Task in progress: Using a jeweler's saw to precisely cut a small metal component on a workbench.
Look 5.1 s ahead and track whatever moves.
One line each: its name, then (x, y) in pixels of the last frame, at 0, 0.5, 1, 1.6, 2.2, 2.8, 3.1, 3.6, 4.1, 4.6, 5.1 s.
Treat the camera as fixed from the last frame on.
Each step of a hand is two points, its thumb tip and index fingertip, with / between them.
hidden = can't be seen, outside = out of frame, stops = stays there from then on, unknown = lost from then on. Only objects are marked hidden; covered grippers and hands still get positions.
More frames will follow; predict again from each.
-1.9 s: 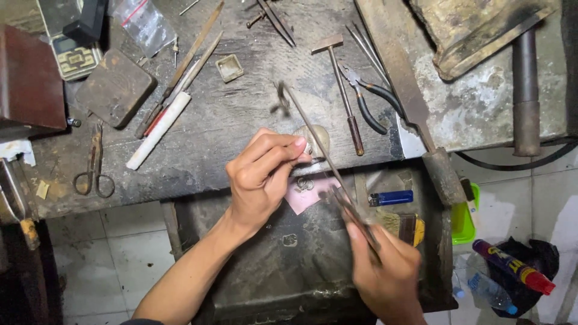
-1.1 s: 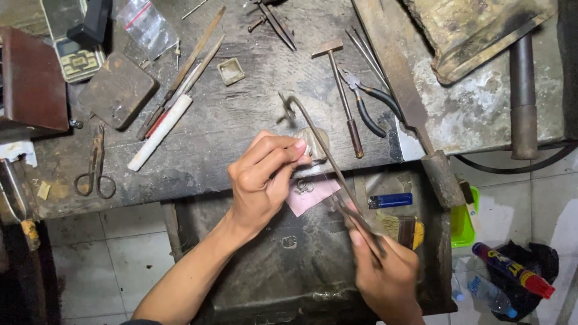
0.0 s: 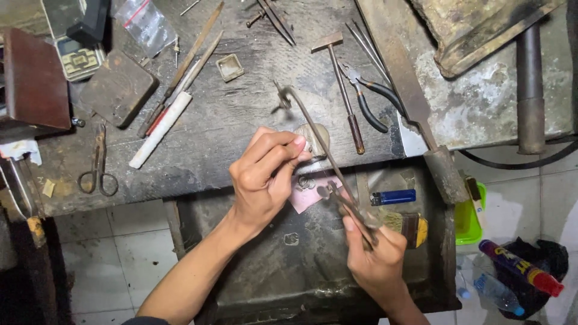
jeweler's saw: (328, 155) (334, 147) (331, 146) (331, 140) (328, 156) (328, 158) (335, 171) (323, 151) (324, 152) (336, 164) (334, 149)
right hand: (343, 222)/(346, 204) (350, 222)/(352, 204) (344, 219)/(347, 201) (348, 216)/(351, 198) (348, 224)/(348, 211) (345, 223)/(347, 213) (363, 243)/(362, 234) (345, 218)/(345, 210) (344, 224)/(342, 209) (357, 235)/(355, 216) (348, 223)/(352, 204)

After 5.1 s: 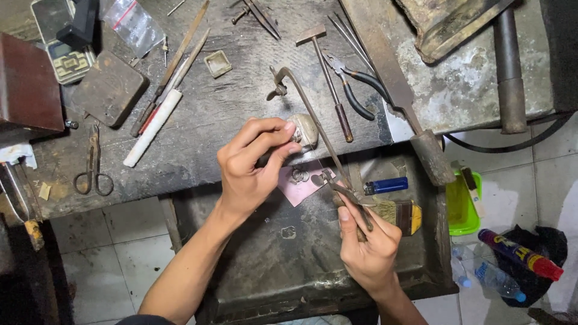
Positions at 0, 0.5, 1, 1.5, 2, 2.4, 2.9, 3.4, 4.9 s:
jeweler's saw: (323, 138) (318, 136) (317, 142) (325, 154) (324, 153) (324, 148) (317, 136) (324, 154) (333, 156)
left hand: (297, 140)/(292, 134) (295, 136)/(292, 140) (295, 135)/(293, 141) (291, 133)/(290, 143) (293, 134)/(291, 146) (295, 135)/(291, 146) (297, 135)/(291, 144) (298, 137)/(291, 137) (298, 137)/(294, 135)
right hand: (340, 211)/(343, 191) (337, 208)/(339, 190) (337, 209)/(340, 193) (348, 223)/(348, 204) (349, 218)/(346, 200) (346, 216)/(346, 195) (338, 205)/(339, 184) (345, 220)/(346, 205) (357, 225)/(356, 207)

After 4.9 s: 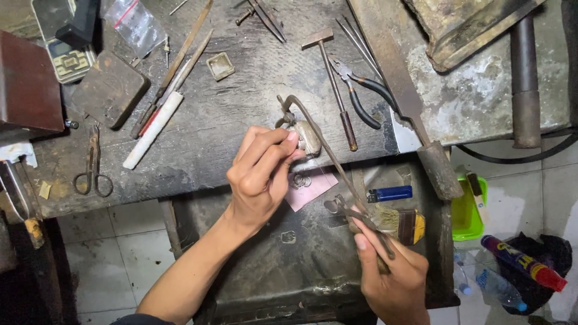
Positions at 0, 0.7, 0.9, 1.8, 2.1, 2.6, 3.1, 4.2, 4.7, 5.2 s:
jeweler's saw: (336, 165) (334, 161) (320, 138) (332, 160) (326, 151) (338, 164) (328, 144) (334, 150) (330, 146) (318, 131)
right hand: (359, 237)/(358, 219) (358, 236)/(357, 217) (342, 211)/(340, 189) (357, 229)/(353, 209) (348, 222)/(349, 200) (363, 233)/(358, 214) (349, 213)/(350, 191) (360, 219)/(357, 198) (357, 216)/(356, 198) (346, 204)/(345, 184)

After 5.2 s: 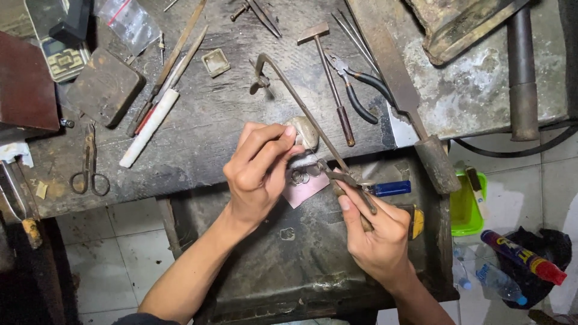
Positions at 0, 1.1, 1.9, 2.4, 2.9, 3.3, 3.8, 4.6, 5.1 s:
jeweler's saw: (314, 126) (319, 139) (326, 149) (326, 151) (334, 165) (359, 155) (383, 147) (287, 158) (280, 145)
small silver ring: (297, 138) (296, 137) (297, 137) (296, 136) (296, 136) (297, 138) (273, 135) (275, 146) (273, 144)
left hand: (300, 142)/(294, 138) (300, 140)/(294, 141) (302, 141)/(292, 145) (299, 139)/(290, 147) (300, 140)/(292, 141) (302, 145)/(287, 140) (275, 143)/(262, 119) (275, 148)/(271, 146) (271, 145)/(269, 144)
right hand: (343, 199)/(341, 179) (342, 213)/(343, 192) (352, 219)/(349, 198) (353, 215)/(350, 195) (352, 222)/(354, 208) (356, 224)/(362, 211) (360, 232)/(381, 205) (312, 232)/(319, 209) (302, 210)/(304, 192)

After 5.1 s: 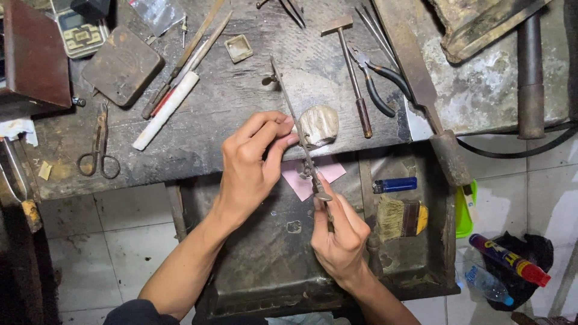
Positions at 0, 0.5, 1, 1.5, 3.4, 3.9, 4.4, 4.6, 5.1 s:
jeweler's saw: (299, 134) (313, 131) (307, 131) (317, 159) (365, 149) (397, 93) (407, 85) stops
small silver ring: (294, 130) (295, 128) (293, 128) (293, 128) (292, 130) (320, 164) (325, 169) (322, 172) (323, 174)
left hand: (292, 131)/(290, 130) (287, 131)/(289, 134) (286, 129)/(288, 136) (285, 131)/(285, 140) (292, 133)/(289, 130) (321, 172)/(315, 155) (333, 174)/(325, 165) (333, 174)/(326, 167) (333, 173)/(329, 168)
right hand: (317, 199)/(321, 180) (317, 200)/(318, 183) (317, 203)/(316, 200) (320, 220)/(325, 209) (360, 195)/(363, 197) (334, 166)/(351, 136) (337, 172)/(355, 148) stops

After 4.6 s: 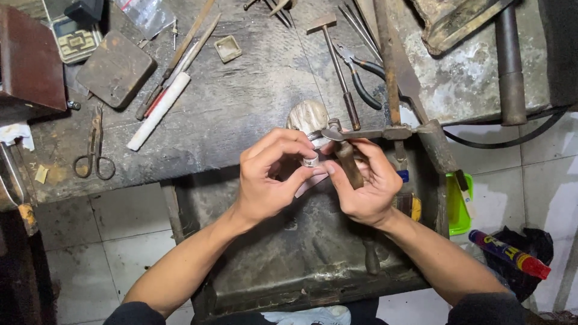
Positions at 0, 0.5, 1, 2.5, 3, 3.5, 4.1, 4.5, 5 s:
jeweler's saw: (390, 74) (389, 76) (388, 76) (362, 83) (328, 84) (312, 93) (272, 114) (252, 131) (288, 97)
small silver ring: (310, 161) (311, 163) (313, 164) (256, 120) stops
white wax candle: (158, 111) (158, 111) (158, 111) (158, 111) (170, 106) (150, 99) (258, 146) (207, 129) (174, 109)
left hand: (321, 163)/(313, 155) (321, 162)/(316, 157) (320, 162)/(317, 157) (242, 114)/(221, 98) (167, 96)/(166, 92) (153, 90)/(151, 78) (270, 144)/(268, 122) (207, 112)/(219, 109) (260, 120)/(242, 93)
right hand: (329, 161)/(344, 139) (330, 162)/(345, 139) (329, 159)/(345, 137) (332, 172)/(355, 153) (326, 177)/(346, 158) (321, 179)/(338, 164) (313, 175)/(328, 163) (304, 177)/(311, 158) (318, 169)/(336, 159)

